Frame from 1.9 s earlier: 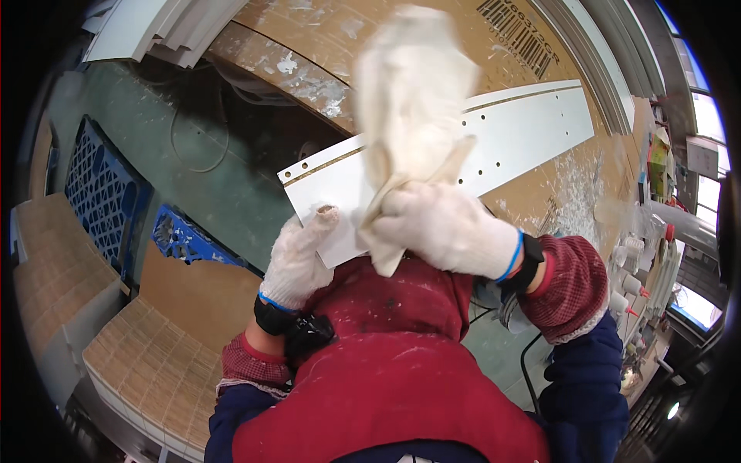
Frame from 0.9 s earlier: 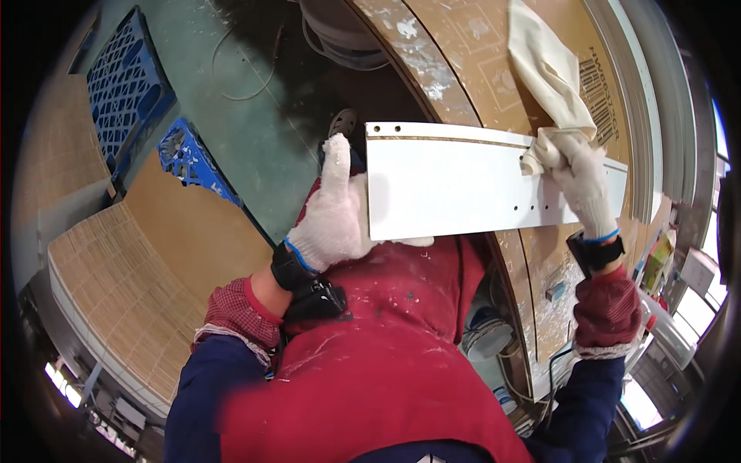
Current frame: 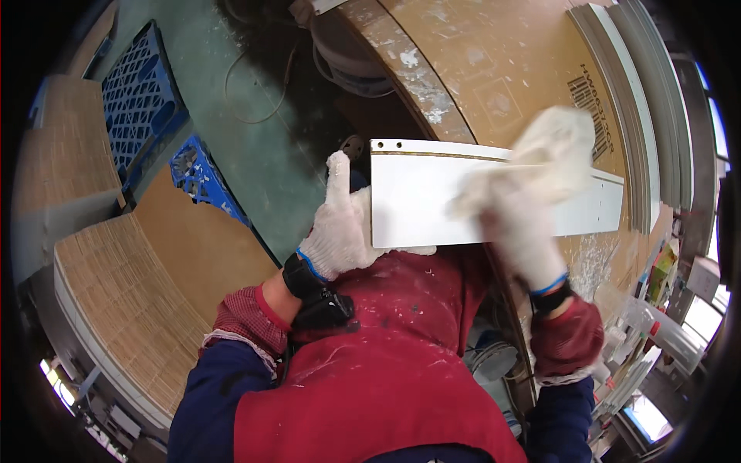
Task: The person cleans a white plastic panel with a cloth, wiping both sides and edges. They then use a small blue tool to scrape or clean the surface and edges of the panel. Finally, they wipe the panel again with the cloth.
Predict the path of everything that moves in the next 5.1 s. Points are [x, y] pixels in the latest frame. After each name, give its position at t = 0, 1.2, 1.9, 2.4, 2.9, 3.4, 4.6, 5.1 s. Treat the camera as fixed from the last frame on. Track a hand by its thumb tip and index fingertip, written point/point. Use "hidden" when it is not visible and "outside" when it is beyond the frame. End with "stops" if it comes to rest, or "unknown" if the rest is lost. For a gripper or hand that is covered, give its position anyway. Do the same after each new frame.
long white panel with groove and holes: [492, 194] [511, 187] [515, 172] [505, 173] [477, 163] [481, 162] [492, 195] [481, 192]
cream cloth: [546, 160] [618, 193] [576, 174] [616, 136] [578, 155] [597, 125] [627, 199] [560, 210]
left hand: [402, 218]/[417, 191] [380, 202]/[412, 190] [371, 240]/[373, 215] [348, 231]/[347, 200] [309, 222]/[311, 194] [322, 224]/[328, 193] [295, 165]/[404, 179] [282, 171]/[392, 175]
right hand: [478, 214]/[467, 204] [589, 214]/[589, 207] [502, 238]/[494, 225] [604, 147]/[601, 149] [524, 213]/[524, 196] [556, 132]/[547, 126] [591, 170]/[591, 170] [488, 213]/[487, 204]

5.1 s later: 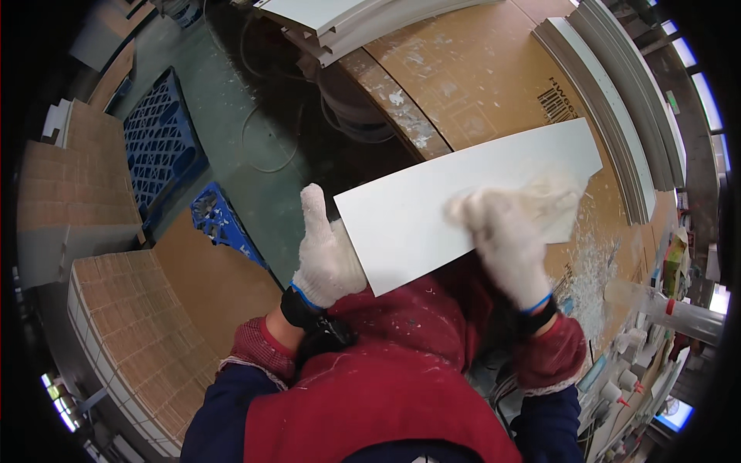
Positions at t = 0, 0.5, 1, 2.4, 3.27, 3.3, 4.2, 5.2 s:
long white panel with groove and holes: [469, 199] [480, 204] [481, 206] [486, 184] [477, 192] [474, 194] [475, 203] [494, 212]
cream cloth: [542, 206] [446, 162] [430, 163] [603, 138] [603, 134] [603, 132] [453, 207] [615, 157]
left hand: [303, 190]/[394, 193] [297, 193]/[391, 193] [301, 197]/[387, 193] [338, 229]/[347, 216] [321, 203]/[359, 199] [320, 198]/[365, 196] [371, 192]/[419, 190] [380, 213]/[422, 211]
right hand: [479, 220]/[476, 211] [374, 240]/[362, 227] [367, 243]/[361, 231] [592, 160]/[593, 149] [611, 155]/[609, 147] [611, 152]/[607, 139] [463, 317]/[443, 290] [620, 177]/[624, 171]

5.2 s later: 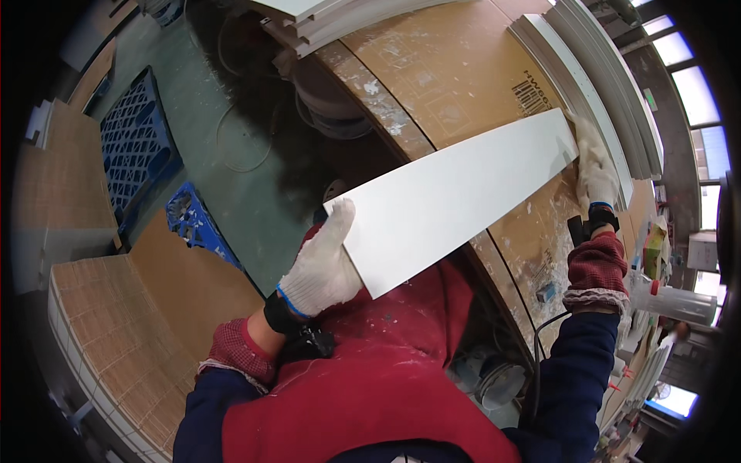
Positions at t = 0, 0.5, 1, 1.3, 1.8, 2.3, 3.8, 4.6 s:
cream cloth: [585, 139] [589, 163] stops
left hand: [346, 199]/[390, 196] [341, 264]/[358, 258] [338, 248]/[342, 247] [347, 256]/[350, 254] [368, 265]/[370, 258] [377, 275]/[386, 259] [394, 262]/[397, 249] [367, 242]/[374, 247]
right hand: [591, 158]/[595, 152] [599, 230]/[610, 219] [579, 289]/[580, 286] [586, 232]/[592, 238] [590, 238]/[591, 243] [548, 210]/[550, 183] [438, 242]/[413, 212] [432, 339]/[400, 330]

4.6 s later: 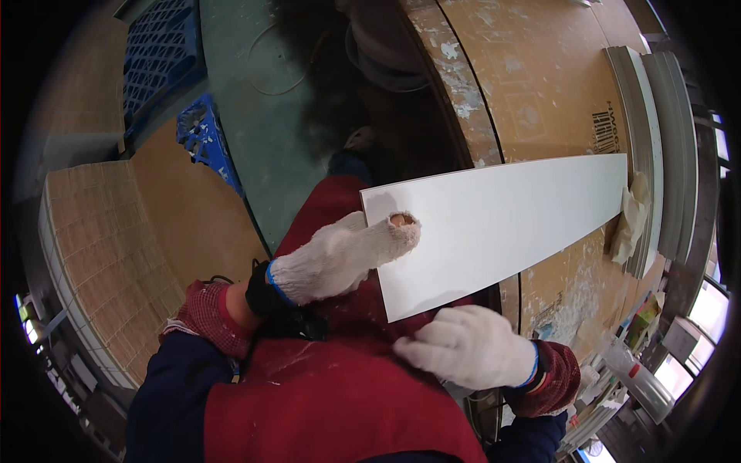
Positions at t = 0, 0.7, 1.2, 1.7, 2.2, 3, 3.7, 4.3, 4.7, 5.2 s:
long white panel with groove and holes: [509, 220] [476, 181] [456, 166] [446, 152] [442, 139] [439, 153] [438, 162] [452, 172] [441, 176] [464, 171]
small blue tool: [546, 328] [546, 328] [546, 328] [546, 328] [551, 319] [615, 217] [625, 198] [632, 170] [609, 242] [573, 257]
thin metal blade: hidden [555, 193] [606, 215] [609, 224] stops
left hand: [397, 232]/[400, 234] [280, 213]/[289, 187] [217, 193]/[229, 177] [206, 179]/[214, 169] [203, 168]/[212, 160] [197, 180]/[202, 168] [200, 181]/[205, 169] [208, 186]/[215, 166] [207, 168]/[216, 159] [258, 140]/[298, 116]
right hand: [431, 359]/[403, 341] [557, 211]/[559, 194] [616, 211]/[618, 211] [587, 310]/[589, 304] [536, 317]/[543, 323] [613, 211]/[609, 211] [626, 192]/[622, 191] [632, 162]/[629, 166] [623, 237]/[618, 224] [591, 254]/[576, 205]

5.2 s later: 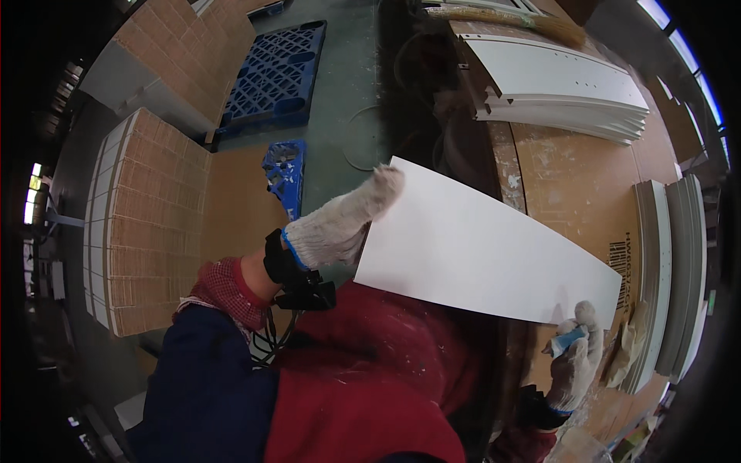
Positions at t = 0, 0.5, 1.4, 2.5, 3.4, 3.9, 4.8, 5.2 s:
long white panel with groove and holes: [504, 257] [525, 297] [521, 326] [462, 260] [453, 273] [450, 289] [463, 280] [456, 287]
cream cloth: [625, 347] [625, 347] [625, 347] [625, 347] [615, 271] [553, 239] [621, 285] [509, 262]
small blue tool: [566, 340] [558, 355] [546, 396] [563, 384] hidden hidden hidden [592, 394]
left hand: [400, 197]/[415, 194] [390, 295]/[425, 252] [357, 235]/[385, 225] [277, 232]/[269, 192] [287, 243]/[293, 243] [278, 245]/[284, 245] [292, 244]/[295, 243] [298, 244]/[304, 240]
right hand: [581, 340]/[578, 309] [576, 360]/[573, 327] [552, 403]/[552, 372] [566, 380]/[569, 368] [612, 293]/[612, 289] [558, 271]/[564, 263] [608, 309]/[618, 297] [510, 301]/[515, 291]

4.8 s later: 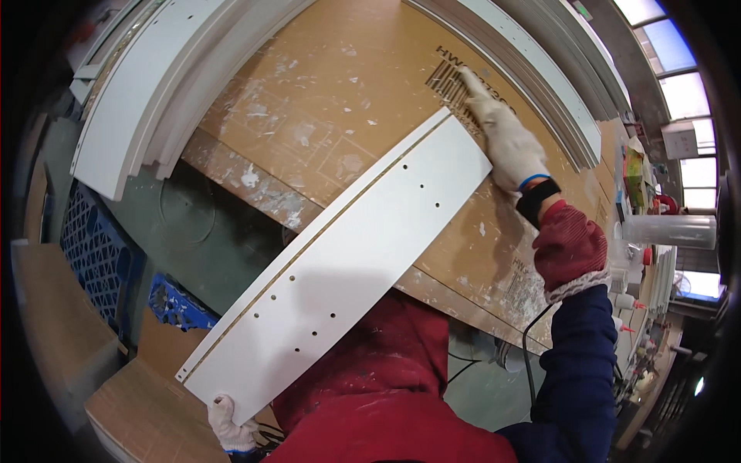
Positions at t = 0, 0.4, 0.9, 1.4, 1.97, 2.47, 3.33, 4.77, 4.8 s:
long white panel with groove and holes: [338, 252] [339, 267] [338, 250] [336, 250] [323, 233] [313, 228] [329, 242] [335, 256] [334, 261]
cream cloth: [480, 102] [329, 246] [431, 99] [369, 158] [536, 90] stops
small blue tool: hidden [556, 238] [556, 238] [556, 238] [556, 238] [553, 240] [515, 162] [449, 93] [449, 94]
left hand: [220, 397]/[222, 388] [221, 395]/[221, 381] [226, 391]/[225, 382] [221, 390]/[219, 378] [203, 388]/[204, 376] [193, 388]/[194, 377] [209, 397]/[207, 382] [231, 394]/[227, 377] [233, 394]/[228, 377]
right hand: [490, 135]/[490, 112] [374, 264]/[368, 250] [451, 126]/[454, 117] [403, 173]/[394, 145] [575, 185]/[574, 182] [549, 220]/[553, 233] [508, 162]/[513, 138] [465, 87]/[467, 69] [469, 84]/[471, 66]

